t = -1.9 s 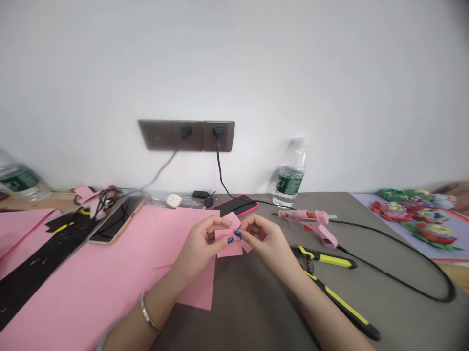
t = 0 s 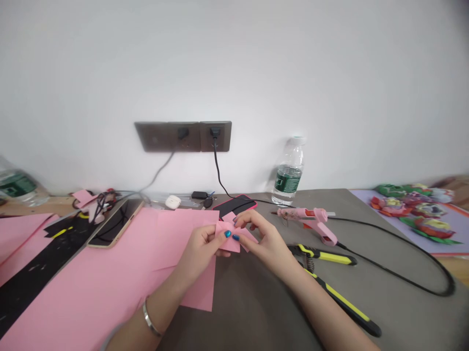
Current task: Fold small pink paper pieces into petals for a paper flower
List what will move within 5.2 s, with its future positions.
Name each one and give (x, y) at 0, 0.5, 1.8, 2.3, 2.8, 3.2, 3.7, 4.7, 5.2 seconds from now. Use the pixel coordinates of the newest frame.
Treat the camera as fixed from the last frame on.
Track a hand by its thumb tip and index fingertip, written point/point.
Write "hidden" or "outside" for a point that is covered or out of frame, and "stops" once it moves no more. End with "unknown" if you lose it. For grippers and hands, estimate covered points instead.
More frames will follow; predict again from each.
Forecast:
small folded pink paper square: (228, 238) (228, 237) (228, 239) (226, 232) (239, 234) stops
folded pink paper petal: hidden hidden hidden hidden (209, 231) (213, 234) (228, 229) (230, 230) (209, 230)
left hand: (233, 230)/(232, 242) (233, 233)/(235, 234) (230, 233)/(229, 239) (228, 232)/(220, 229) (203, 217)/(203, 216) (215, 227)/(214, 229) (228, 226)/(229, 235) (225, 223)/(229, 215) (209, 217)/(211, 215)
right hand: (235, 230)/(236, 229) (238, 231)/(236, 234) (235, 231)/(243, 244) (233, 232)/(237, 241) (248, 231)/(256, 241) (245, 224)/(244, 221) (239, 232)/(238, 240) (241, 224)/(242, 229) (242, 236)/(240, 228)

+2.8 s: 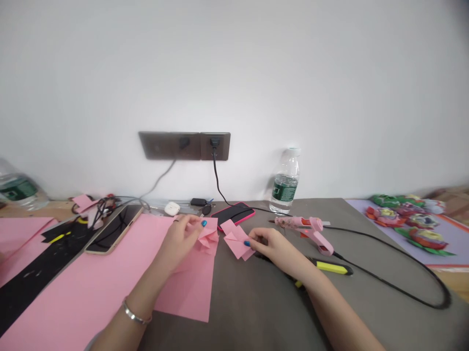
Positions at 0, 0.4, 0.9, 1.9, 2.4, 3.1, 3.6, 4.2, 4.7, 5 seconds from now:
small folded pink paper square: (237, 242) (234, 241) (234, 241) (234, 241) (235, 242) (237, 233) (233, 233) (236, 231) (232, 235) (229, 237)
folded pink paper petal: (208, 238) (212, 241) (227, 237) (228, 237) (208, 238) stops
left hand: (202, 224)/(202, 223) (214, 235)/(212, 236) (226, 233)/(227, 243) (224, 231)/(227, 223) (208, 225)/(209, 222) (223, 240)/(218, 225) (228, 247)/(223, 219) (221, 236)/(221, 225) (228, 240)/(226, 224) (224, 233)/(221, 222)
right hand: (246, 239)/(254, 249) (243, 232)/(242, 228) (237, 240)/(236, 247) (239, 232)/(240, 237) (240, 244)/(238, 236) (246, 228)/(244, 231) (240, 231)/(240, 235) (254, 223)/(253, 226) (242, 237)/(241, 237) (255, 229)/(248, 220)

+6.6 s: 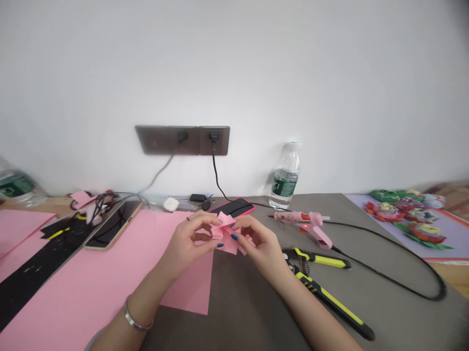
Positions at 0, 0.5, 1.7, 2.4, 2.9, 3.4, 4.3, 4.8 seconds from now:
folded pink paper petal: (223, 231) (230, 232) (226, 238) (229, 235) (230, 235) (229, 235) (231, 241) (225, 238)
left hand: (221, 240)/(222, 227) (226, 238)/(222, 238) (226, 231)/(223, 226) (228, 245)/(229, 243) (226, 238)/(224, 238) (224, 234)/(221, 239) (233, 236)/(225, 251) (223, 227)/(227, 244)
right hand: (236, 232)/(233, 232) (240, 228)/(241, 231) (231, 234)/(233, 228) (233, 229)/(237, 236) (233, 229)/(237, 235) (233, 229)/(237, 234) (234, 230)/(235, 231) (231, 247)/(227, 238)

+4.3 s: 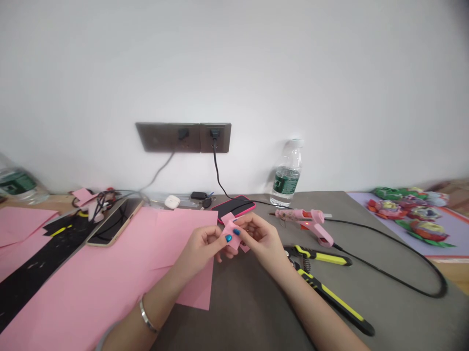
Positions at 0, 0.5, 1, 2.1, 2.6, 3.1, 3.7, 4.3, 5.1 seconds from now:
left hand: (234, 234)/(226, 248) (224, 225)/(228, 241) (231, 233)/(230, 237) (225, 224)/(232, 240) (228, 232)/(226, 227) (230, 235)/(229, 230) (225, 233)/(225, 233) (227, 234)/(228, 236) (221, 234)/(227, 241)
right hand: (235, 227)/(236, 228) (232, 244)/(228, 235) (233, 233)/(238, 236) (231, 233)/(238, 241) (234, 232)/(231, 230) (239, 228)/(236, 227) (238, 232)/(232, 233) (235, 231)/(236, 233) (244, 230)/(236, 234)

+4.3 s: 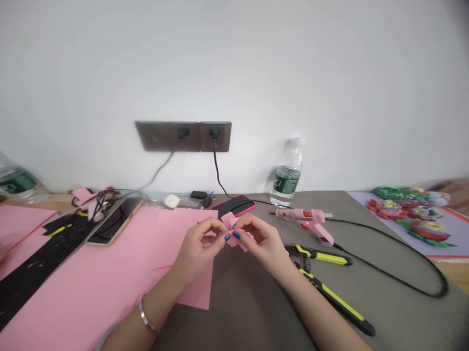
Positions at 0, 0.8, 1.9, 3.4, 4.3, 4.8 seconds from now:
folded pink paper petal: (232, 236) (233, 229) (232, 232) (226, 232) (227, 246) (222, 240)
left hand: (226, 234)/(228, 236) (221, 233)/(227, 240) (219, 233)/(224, 243) (234, 237)/(234, 233) (236, 246)/(232, 245) (230, 240)/(224, 239)
right hand: (235, 230)/(236, 233) (244, 229)/(236, 233) (243, 226)/(237, 216) (232, 231)/(230, 226) (229, 238)/(232, 228) (257, 219)/(253, 217)

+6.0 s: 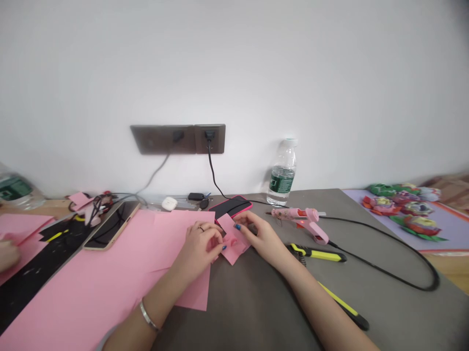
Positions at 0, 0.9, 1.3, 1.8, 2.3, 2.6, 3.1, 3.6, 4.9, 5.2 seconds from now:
small folded pink paper square: (234, 246) (226, 242) (225, 241) (229, 250) (229, 254) (228, 255) (231, 255) (229, 254) (225, 246) (226, 247)
left hand: (225, 243)/(221, 249) (224, 232)/(219, 241) (221, 229)/(216, 235) (226, 235)/(221, 237) (226, 240)/(222, 242) (226, 239)/(221, 245) (226, 245)/(225, 249) (232, 240)/(225, 248) (222, 234)/(215, 251) (226, 236)/(226, 254)
right hand: (239, 224)/(235, 222) (229, 230)/(227, 225) (231, 229)/(237, 233) (230, 231)/(234, 236) (233, 237)/(234, 242) (230, 236)/(231, 241) (237, 235)/(237, 239) (235, 234)/(233, 233) (224, 237)/(231, 255) (227, 237)/(226, 252)

